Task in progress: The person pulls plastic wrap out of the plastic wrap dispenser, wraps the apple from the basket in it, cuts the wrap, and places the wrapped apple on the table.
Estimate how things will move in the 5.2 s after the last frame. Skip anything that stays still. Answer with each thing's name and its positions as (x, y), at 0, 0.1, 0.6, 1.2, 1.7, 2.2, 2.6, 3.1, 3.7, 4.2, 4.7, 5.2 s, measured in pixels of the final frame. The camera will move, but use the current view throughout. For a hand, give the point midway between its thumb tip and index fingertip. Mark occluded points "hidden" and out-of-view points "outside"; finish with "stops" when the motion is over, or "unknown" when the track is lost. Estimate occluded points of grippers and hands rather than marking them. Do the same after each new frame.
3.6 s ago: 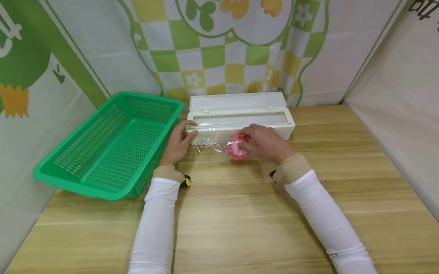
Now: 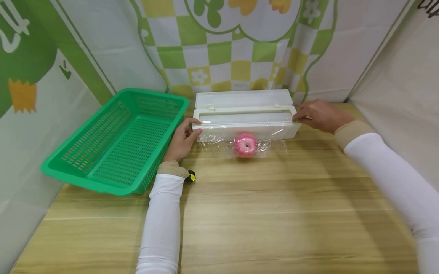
red apple: (246, 145) (246, 145) (246, 145) (246, 145) (245, 144) (247, 145) (247, 147) (248, 154) (240, 135) (244, 137) (245, 136) (251, 139)
clear plastic wrap sheet: (243, 142) (243, 142) (243, 142) (243, 142) (258, 146) (262, 147) (262, 150) (266, 154) (272, 135) (279, 136) (284, 135) (293, 137)
left hand: (196, 127) (197, 126) (196, 125) (220, 123) (240, 136) (244, 142) (242, 147) (245, 154) (235, 136) (238, 138) (240, 138) (244, 141)

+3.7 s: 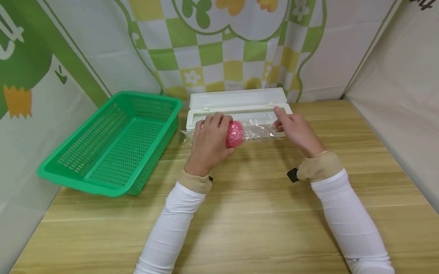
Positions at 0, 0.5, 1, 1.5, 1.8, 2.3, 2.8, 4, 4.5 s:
red apple: (233, 134) (236, 137) (237, 136) (243, 139) (246, 135) (252, 136) (255, 137) (259, 138) (261, 138)
clear plastic wrap sheet: (241, 132) (245, 133) (246, 132) (251, 133) (254, 131) (256, 132) (259, 133) stops
left hand: (227, 136) (230, 137) (231, 137) (236, 140) (239, 138) (245, 138) (249, 138) (254, 139) (255, 139)
right hand: (266, 120) (261, 119) (270, 109) (269, 115) (274, 113) (276, 112) (274, 113) (265, 116) (260, 116)

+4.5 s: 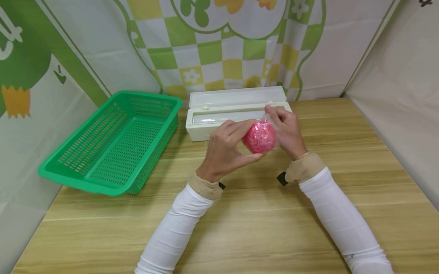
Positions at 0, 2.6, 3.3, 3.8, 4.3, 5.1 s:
red apple: (260, 137) (254, 124) (260, 131) (253, 127) (243, 123) (228, 123)
clear plastic wrap sheet: (261, 133) (258, 122) (260, 131) (255, 126) (246, 121) (249, 117)
left hand: (254, 138) (249, 126) (256, 133) (247, 129) (234, 125) (224, 119)
right hand: (259, 115) (260, 116) (252, 115) (275, 95) (262, 111) (277, 102)

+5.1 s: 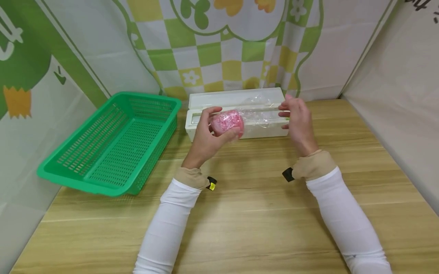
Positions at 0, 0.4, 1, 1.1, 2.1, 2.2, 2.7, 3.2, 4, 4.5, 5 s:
red apple: (228, 124) (232, 126) (239, 131) stops
clear plastic wrap sheet: (248, 118) (248, 120) (254, 124) (253, 125) (252, 124) (252, 124) (250, 125) (248, 125) (242, 126) stops
left hand: (224, 120) (227, 122) (232, 125) (232, 125) (228, 122) (229, 122) (226, 120) (225, 120) (227, 120) (228, 121) (225, 118)
right hand: (276, 103) (264, 111) (276, 101) (275, 98) (273, 105) (272, 106) (268, 107) (264, 109) (253, 116) (247, 120) (251, 116)

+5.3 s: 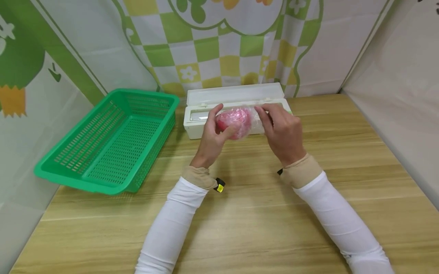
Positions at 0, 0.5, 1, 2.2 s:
left hand: (224, 114) (230, 115) (236, 120) unknown

